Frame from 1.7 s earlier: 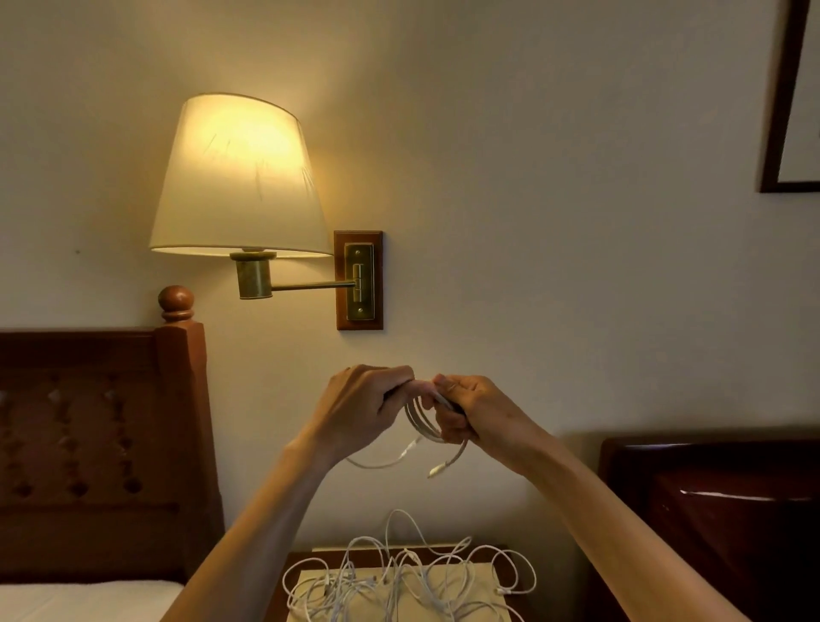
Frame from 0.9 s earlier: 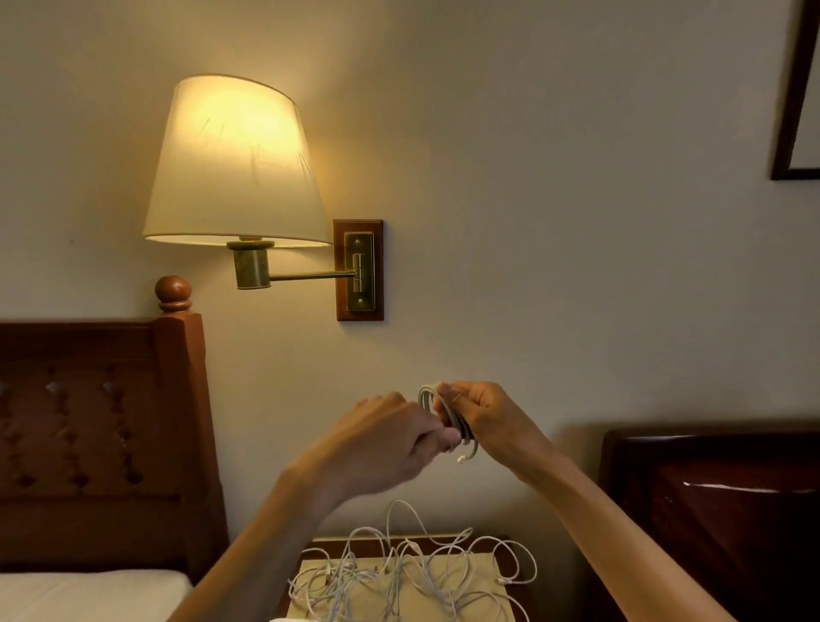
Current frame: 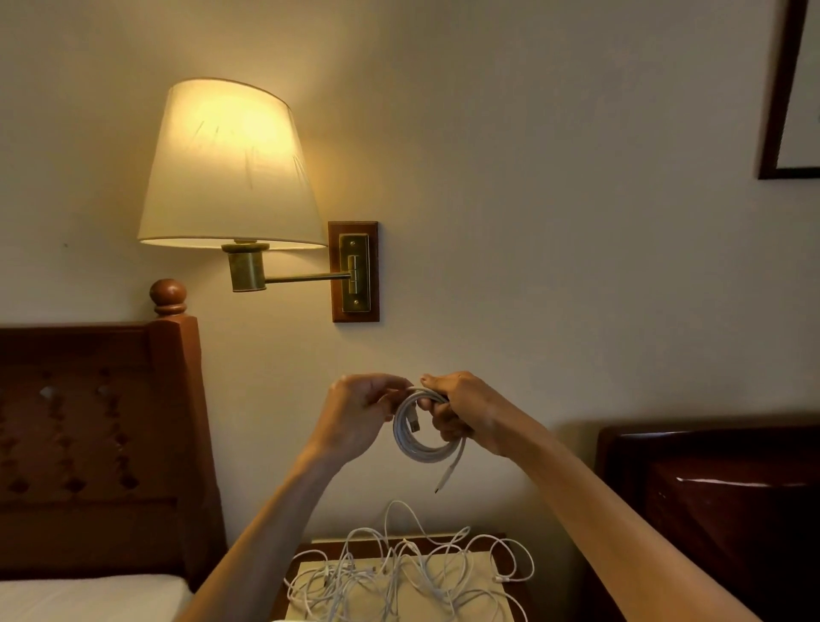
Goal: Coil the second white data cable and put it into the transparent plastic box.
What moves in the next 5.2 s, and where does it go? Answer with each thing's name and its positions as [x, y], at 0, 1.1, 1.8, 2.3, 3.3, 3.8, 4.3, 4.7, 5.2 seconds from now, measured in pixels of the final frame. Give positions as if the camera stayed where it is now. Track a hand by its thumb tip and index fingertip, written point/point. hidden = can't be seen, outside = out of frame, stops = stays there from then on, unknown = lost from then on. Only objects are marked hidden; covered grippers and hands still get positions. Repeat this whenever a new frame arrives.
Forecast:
white data cable: [427, 427] [435, 413] [426, 410] [414, 401] [405, 404] [404, 403] [417, 435] [472, 593] outside
left hand: [398, 398]/[415, 388] [419, 401]/[413, 409] [396, 399]/[418, 398] [391, 370]/[407, 395] [379, 375]/[402, 399] [375, 373]/[396, 399] [387, 411]/[413, 434] [442, 587]/[455, 592] outside
right hand: [425, 373]/[423, 409] [433, 361]/[428, 389] [420, 352]/[428, 382] [433, 366]/[404, 377] [420, 400]/[424, 393] [426, 426]/[430, 385] [433, 443]/[435, 423] [488, 572]/[479, 555] outside

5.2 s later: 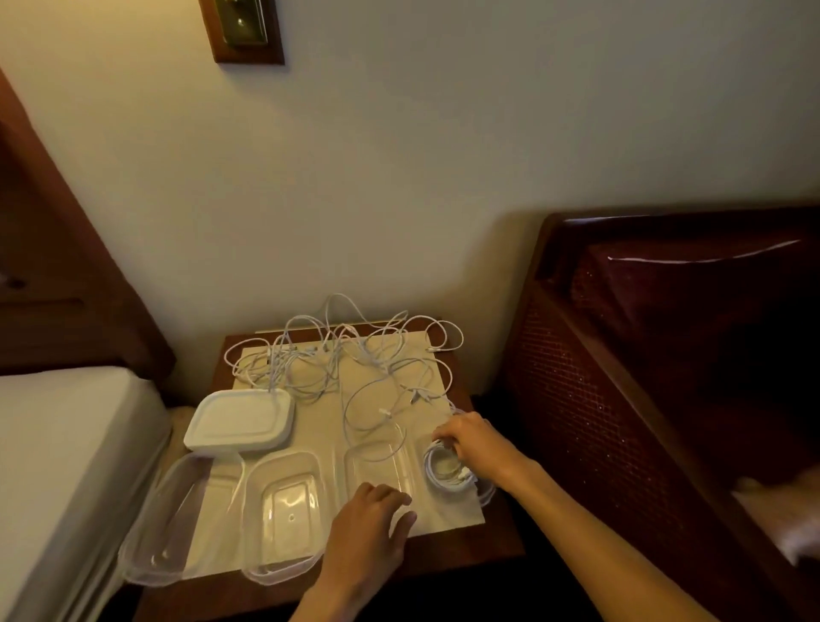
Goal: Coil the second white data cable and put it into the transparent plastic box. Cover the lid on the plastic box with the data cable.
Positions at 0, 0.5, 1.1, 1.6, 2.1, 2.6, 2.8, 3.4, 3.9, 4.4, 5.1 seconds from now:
white plastic lid: [238, 418] [238, 418] [238, 418] [240, 417] [233, 405] [305, 401] [414, 445] [451, 460] [454, 464] [458, 472] [461, 469]
left hand: [419, 503]/[418, 488] [409, 509]/[418, 487] [299, 413]/[302, 410] [195, 420]/[194, 419] [188, 411]/[190, 406] [253, 372]/[255, 363] [364, 408]/[373, 403] [431, 438]/[432, 407] [429, 440]/[434, 406] [433, 478]/[439, 456] [435, 461]/[443, 420]
right hand: [459, 444]/[437, 449] [442, 444]/[428, 439] [329, 410]/[315, 408] [279, 422]/[288, 419] [273, 405]/[276, 408] [338, 404]/[343, 406] [441, 424]/[433, 436] [472, 440]/[476, 416] [477, 452]/[482, 407] [476, 451]/[481, 411] [499, 475]/[484, 475]

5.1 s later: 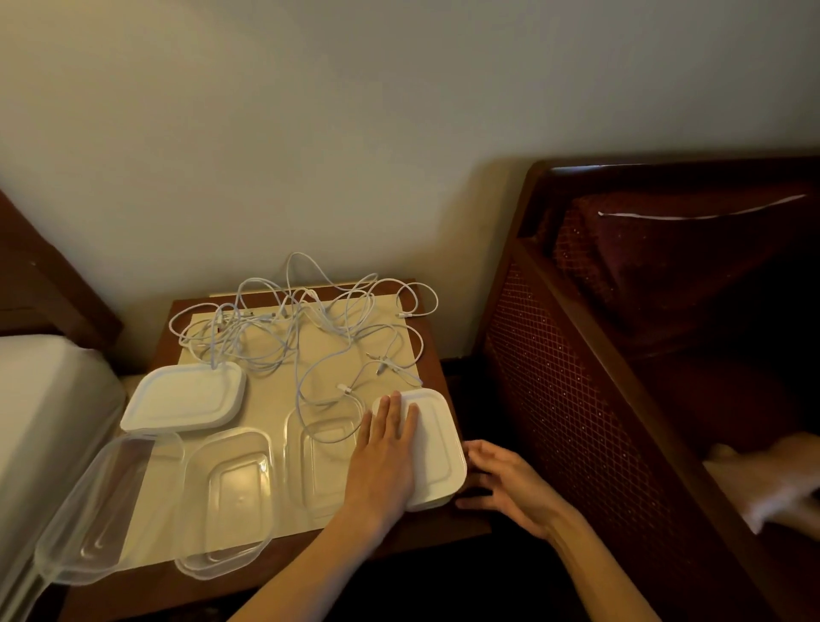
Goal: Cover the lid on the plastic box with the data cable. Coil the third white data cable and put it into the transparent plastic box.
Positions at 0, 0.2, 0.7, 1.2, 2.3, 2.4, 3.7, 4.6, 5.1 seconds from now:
white plastic lid: [425, 448] [427, 447] [428, 447] [432, 450] [411, 454] [408, 450] hidden hidden hidden
white data cable: [328, 380] [328, 380] [328, 380] [328, 380] [328, 380] [328, 380] [215, 124] outside outside
left hand: [397, 439]/[408, 395] [397, 439]/[408, 394] [427, 447]/[419, 416] [428, 447]/[419, 417] [391, 423]/[387, 400] [361, 400]/[361, 378] [193, 76]/[220, 121] [204, 78]/[225, 99] [160, 66]/[169, 113]
right hand: [466, 453]/[450, 452] [462, 471]/[455, 451] [459, 456]/[450, 450] [453, 450]/[460, 433] [429, 429]/[428, 388] [417, 406]/[414, 373] [303, 68]/[295, 123] outside outside

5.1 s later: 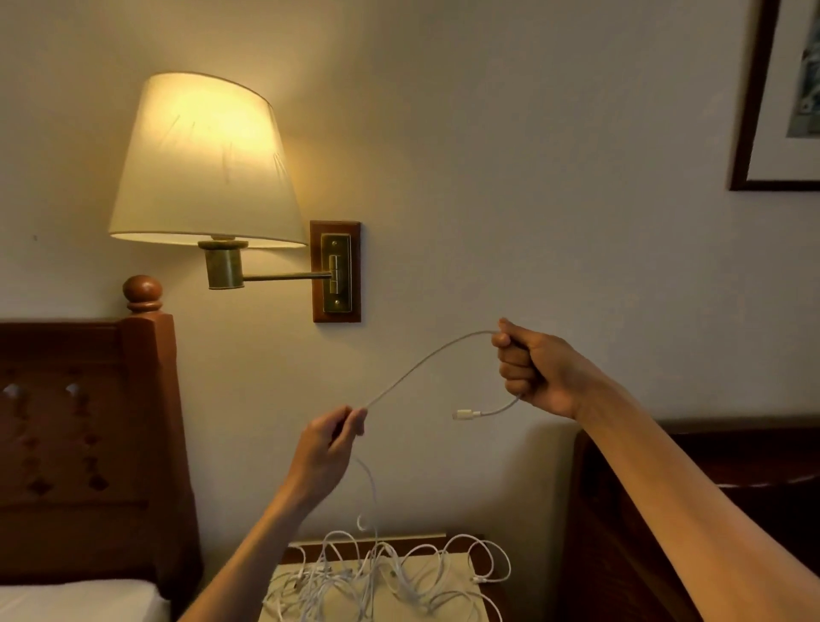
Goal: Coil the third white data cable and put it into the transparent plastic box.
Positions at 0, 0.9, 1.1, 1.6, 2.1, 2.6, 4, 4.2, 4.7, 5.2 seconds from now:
white data cable: [416, 365] [463, 341] [458, 352] [450, 357] [488, 367] [457, 376] [479, 350] [473, 361] [446, 392] [476, 346]
left hand: [361, 411]/[362, 436] [470, 356]/[459, 378] [458, 319]/[456, 336] [424, 321]/[414, 349] [373, 386]/[356, 414] [483, 388]/[467, 399] [359, 396]/[352, 425] [408, 414]/[387, 441] [441, 354]/[431, 369] [371, 382]/[365, 411]
right hand: [500, 323]/[506, 345] [456, 310]/[439, 334] [448, 314]/[431, 339] [460, 315]/[463, 332] [500, 332]/[508, 350] [451, 339]/[444, 373] [498, 307]/[504, 324] [472, 323]/[466, 343] [436, 346]/[429, 386] [494, 310]/[500, 318]

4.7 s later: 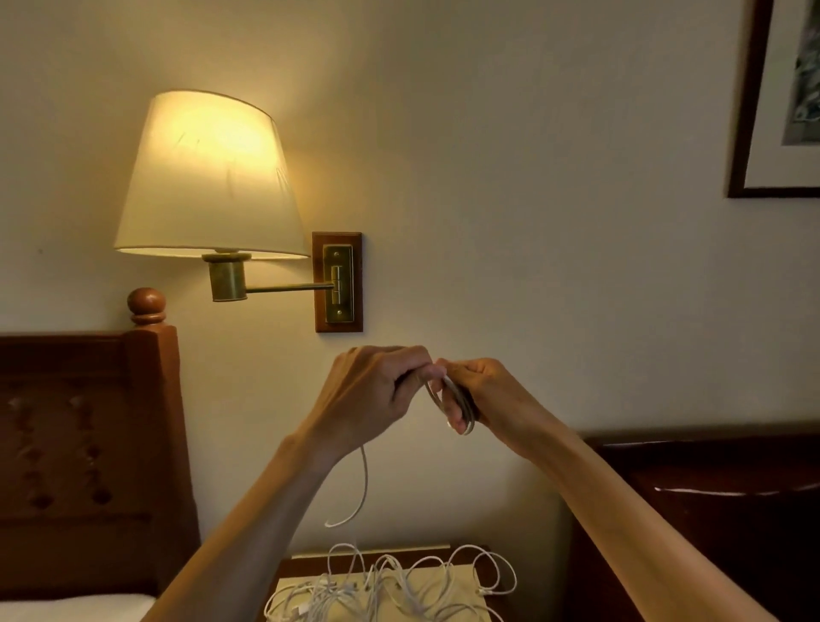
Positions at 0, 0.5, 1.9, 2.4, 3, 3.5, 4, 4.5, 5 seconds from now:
white data cable: [450, 403] [478, 356] [462, 379] [441, 418] [454, 396] [432, 390] [421, 415] [406, 412] [406, 405]
left hand: [444, 365]/[435, 379] [375, 392]/[369, 421] [365, 429]/[349, 459] [431, 390]/[415, 406] [322, 405]/[323, 421] [434, 431]/[422, 456] [384, 383]/[390, 386] [370, 380]/[382, 366] [390, 383]/[408, 399]
right hand: [439, 356]/[432, 396] [496, 320]/[503, 328] [467, 334]/[463, 355] [423, 372]/[423, 414] [467, 353]/[469, 369] [431, 350]/[420, 384] [422, 372]/[421, 410] [413, 369]/[412, 402] [416, 356]/[405, 392]

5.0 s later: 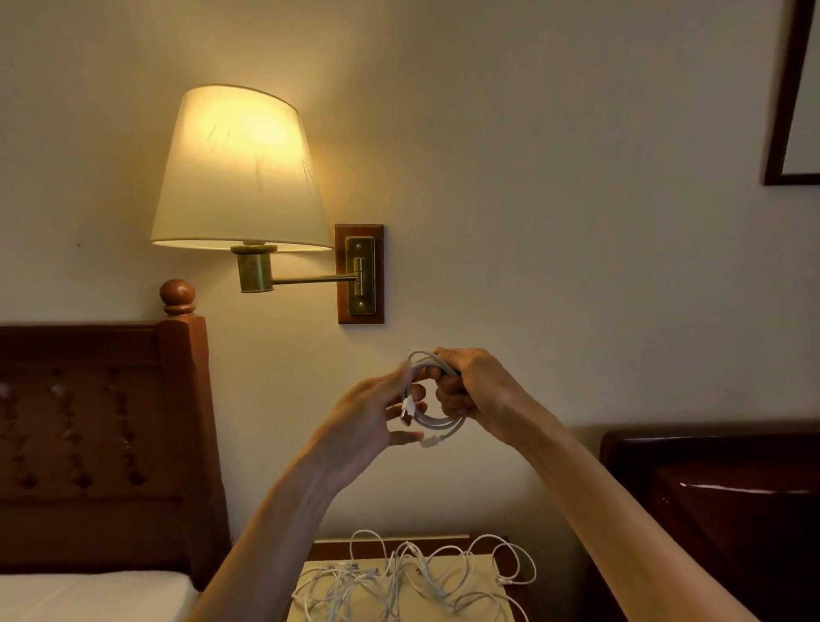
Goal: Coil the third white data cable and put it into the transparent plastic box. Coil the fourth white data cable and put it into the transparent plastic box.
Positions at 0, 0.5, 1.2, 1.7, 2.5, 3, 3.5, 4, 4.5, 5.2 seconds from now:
white data cable: [433, 394] [438, 387] [425, 403] [415, 393] [401, 386] [396, 391] [413, 424] outside outside outside
left hand: [418, 372]/[434, 388] [414, 406]/[405, 439] [418, 358]/[425, 400] [399, 357]/[410, 400] [375, 351]/[389, 391] [369, 345]/[380, 383] [390, 397]/[414, 423] outside outside outside
right hand: [442, 347]/[432, 381] [444, 347]/[438, 372] [421, 346]/[418, 382] [450, 396]/[446, 402] [416, 396]/[419, 381] [414, 454]/[423, 403] [433, 421]/[422, 410] outside/[438, 608] outside outside

